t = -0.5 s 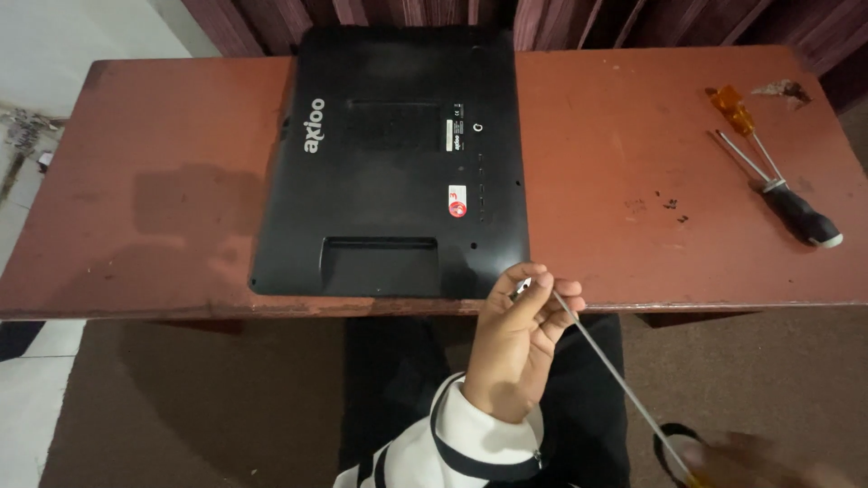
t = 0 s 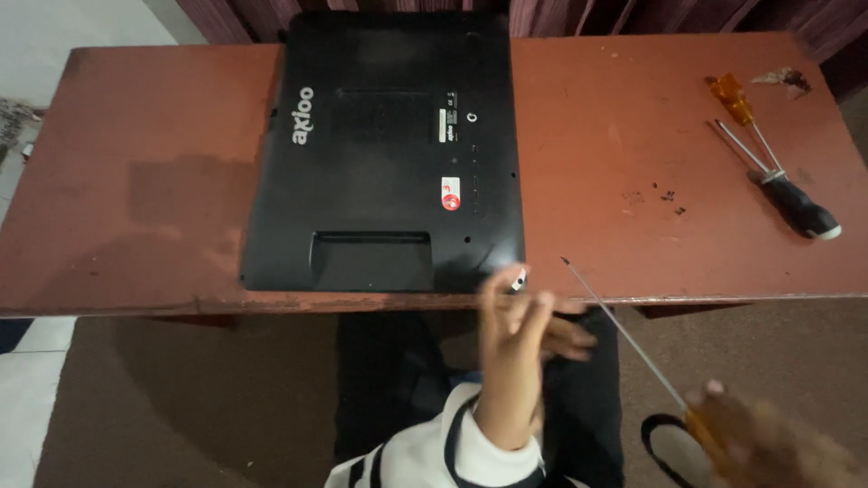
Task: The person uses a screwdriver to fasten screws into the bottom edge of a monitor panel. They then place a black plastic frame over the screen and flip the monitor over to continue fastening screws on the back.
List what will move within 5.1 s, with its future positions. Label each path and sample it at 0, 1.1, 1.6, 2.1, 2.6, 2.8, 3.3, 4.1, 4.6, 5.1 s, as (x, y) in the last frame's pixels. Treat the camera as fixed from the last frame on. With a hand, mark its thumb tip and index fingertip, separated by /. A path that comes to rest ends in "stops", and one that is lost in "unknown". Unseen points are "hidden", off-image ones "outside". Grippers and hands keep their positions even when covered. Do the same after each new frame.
black Axioo monitor: (387, 152) (387, 152) (387, 152) (387, 152) (387, 152) (387, 152) (387, 152) (387, 152) (381, 162) (332, 222)
long screwdriver with orange handle: (685, 409) (573, 243) (562, 253) (550, 252) (555, 268) (553, 287) (562, 306) (549, 279) (759, 450) (719, 96)
left hand: (545, 292)/(534, 266) (530, 279)/(536, 272) (523, 286)/(525, 286) (515, 285)/(520, 293) (525, 286)/(532, 281) (525, 297)/(532, 296) (520, 305)/(530, 307) (538, 290)/(537, 276) (512, 234)/(511, 202) (452, 342)/(420, 301)
right hand: (717, 440)/(701, 394) (559, 231)/(590, 227) (547, 250)/(574, 239) (530, 274)/(526, 262) (510, 284)/(525, 265) (520, 301)/(535, 284) (531, 329)/(522, 276) (537, 285)/(560, 288) (710, 400)/(699, 408) (692, 84)/(703, 89)

